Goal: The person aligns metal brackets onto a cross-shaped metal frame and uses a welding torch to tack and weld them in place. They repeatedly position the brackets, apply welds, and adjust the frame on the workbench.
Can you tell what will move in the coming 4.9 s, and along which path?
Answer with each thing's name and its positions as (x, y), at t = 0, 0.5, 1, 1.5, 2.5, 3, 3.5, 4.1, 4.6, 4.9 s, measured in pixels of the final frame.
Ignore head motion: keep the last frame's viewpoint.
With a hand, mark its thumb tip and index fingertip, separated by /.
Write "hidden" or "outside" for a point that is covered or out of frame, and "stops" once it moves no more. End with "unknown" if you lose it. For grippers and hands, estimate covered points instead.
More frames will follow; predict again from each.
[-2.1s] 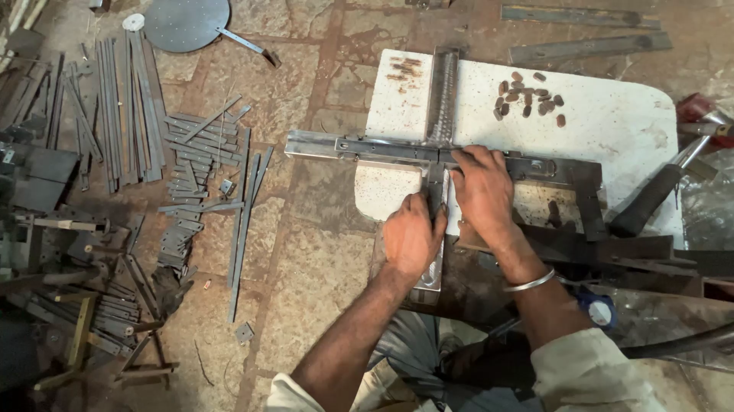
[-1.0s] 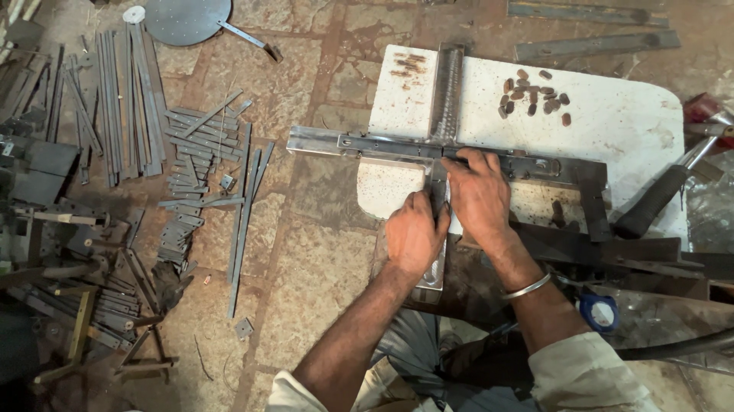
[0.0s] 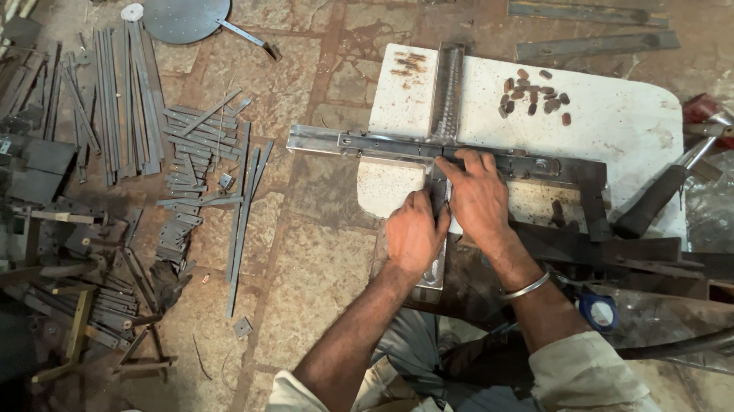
welding torch with black handle and hose: hidden hidden outside outside outside outside (581, 222) (538, 214) stops
short flat steel bracket with holes: (438, 195) (437, 194) (440, 194) (452, 192) stops
left hand: (446, 209)/(426, 197) (446, 208)/(426, 199) (451, 205)/(425, 194) (463, 203)/(437, 192) (459, 204)/(438, 192) (462, 204)/(442, 196) (464, 207)/(444, 196) stops
right hand: (461, 186)/(440, 161) (486, 223)/(495, 194) outside outside outside unknown

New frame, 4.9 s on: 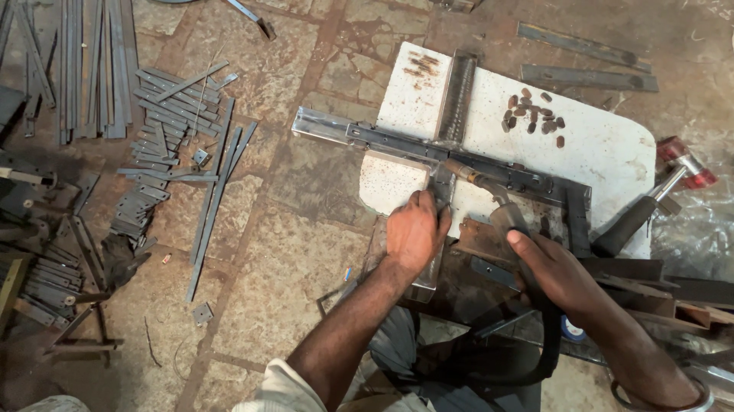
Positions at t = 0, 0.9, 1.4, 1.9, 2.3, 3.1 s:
right hand: (513, 230)/(510, 264) (512, 228)/(508, 264) (514, 229)/(506, 261) (527, 230)/(514, 258) (519, 229)/(509, 260) (511, 229)/(504, 259)

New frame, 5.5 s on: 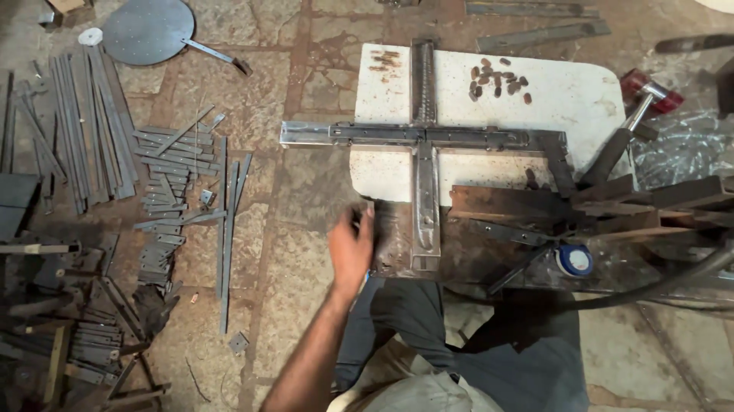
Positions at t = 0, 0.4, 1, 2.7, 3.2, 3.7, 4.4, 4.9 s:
welding torch with black handle and hose: hidden (666, 129) hidden (675, 152) stops
steel try square: hidden hidden hidden hidden hidden hidden (351, 196) (369, 187)
left hand: (369, 210)/(365, 206) (405, 234)/(397, 217) (397, 229)/(388, 212) (409, 213)/(399, 197) (416, 246)/(410, 227) (524, 336)/(540, 318) (410, 232)/(405, 244) (427, 220)/(417, 234)

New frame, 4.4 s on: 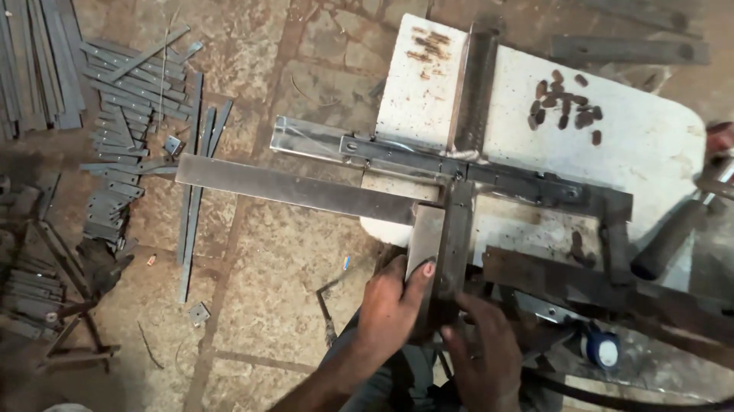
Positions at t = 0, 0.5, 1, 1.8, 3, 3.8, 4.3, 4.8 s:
steel try square: (361, 203) (386, 192) (383, 191) (392, 193) hidden hidden hidden (628, 387)
long flat steel bar with holes: (467, 172) (467, 172) (467, 172) (467, 172) (472, 159) (464, 154) (472, 152) (537, 143)
short flat steel bracket with holes: (456, 240) (456, 240) (456, 240) (456, 240) (456, 240) (456, 240) (470, 232) (561, 338)
left hand: (429, 267)/(418, 272) (452, 252)/(434, 262) (447, 248)/(425, 264) (466, 284)/(443, 292) (421, 170)/(412, 150) (420, 155)/(410, 130) (426, 156)/(420, 127) (445, 162)/(432, 114)
right hand: (448, 328)/(465, 298) (447, 327)/(454, 294) (431, 329)/(448, 295) (426, 331)/(451, 280) unknown

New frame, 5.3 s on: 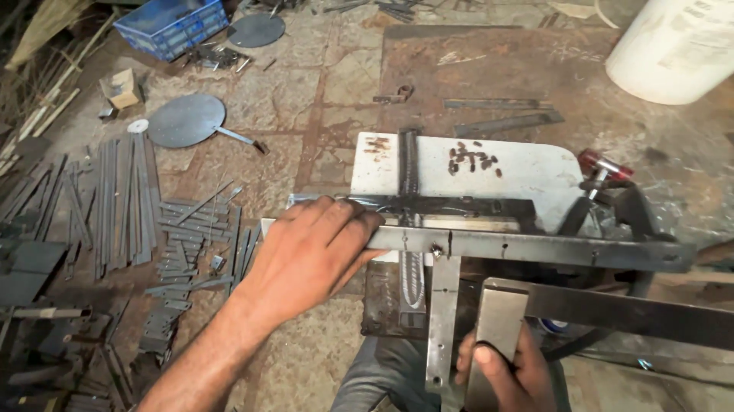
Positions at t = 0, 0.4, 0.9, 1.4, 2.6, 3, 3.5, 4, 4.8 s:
steel try square: (596, 309) (630, 337) (646, 354) (645, 355) (626, 344) (621, 343) (627, 347) (651, 294) (508, 260)
long flat steel bar with holes: (450, 243) (494, 265) (526, 284) (529, 284) (466, 281) (461, 281) (444, 266) (390, 236) (389, 254)
short flat steel bracket with holes: (443, 323) (468, 349) (487, 356) (488, 356) (442, 343) (438, 345) (430, 329) (380, 310) (365, 324)
left hand: (378, 255)/(371, 222) (405, 269)/(407, 232) (430, 278)/(437, 240) (435, 279)/(441, 242) (386, 277)/(379, 244) (380, 279)/(372, 247) (369, 265)/(364, 233) (337, 261)/(323, 232) (334, 274)/(334, 249)
right hand: (484, 345)/(481, 321) (489, 359)/(495, 319) (496, 371)/(508, 327) (496, 367)/(503, 327) (468, 364)/(469, 315) (467, 364)/(470, 313) (468, 363)/(480, 334) (541, 328)/(547, 308) (496, 386)/(505, 369)

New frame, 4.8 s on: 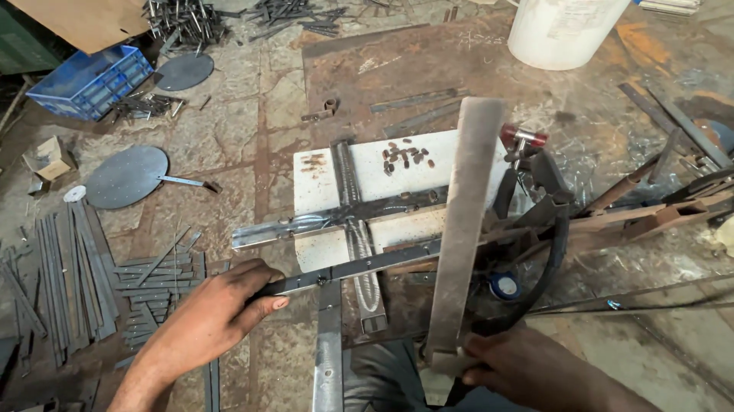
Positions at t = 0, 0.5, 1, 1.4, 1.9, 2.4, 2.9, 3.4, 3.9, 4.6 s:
steel try square: (460, 252) (504, 243) (582, 276) (581, 295) (580, 301) (582, 307) (573, 306) (579, 299) (571, 294) (567, 302)
long flat steel bar with holes: (331, 274) (332, 277) (385, 251) (419, 265) (433, 271) (443, 274) (437, 275) (426, 273) (395, 278) (412, 278)
short flat steel bracket with holes: (329, 346) (330, 351) (397, 339) (414, 346) (426, 345) (431, 346) (430, 347) (426, 343) (407, 338) (418, 348)
left hand: (282, 305)/(281, 280) (283, 308)/(279, 287) (321, 282)/(307, 252) (340, 285)/(337, 248) (347, 288)/(351, 250) (351, 287)/(358, 249) (353, 294)/(351, 254) (340, 288)/(341, 252) (322, 291)/(315, 258) (336, 293)/(329, 259)
right hand: (469, 378)/(477, 359) (487, 376)/(492, 357) (491, 337)/(490, 320) (465, 349)/(466, 330) (454, 351)/(460, 320) (452, 348)/(464, 313) (443, 353)/(450, 316) (434, 351)/(444, 307) (426, 353)/(429, 306) (428, 353)/(430, 312)

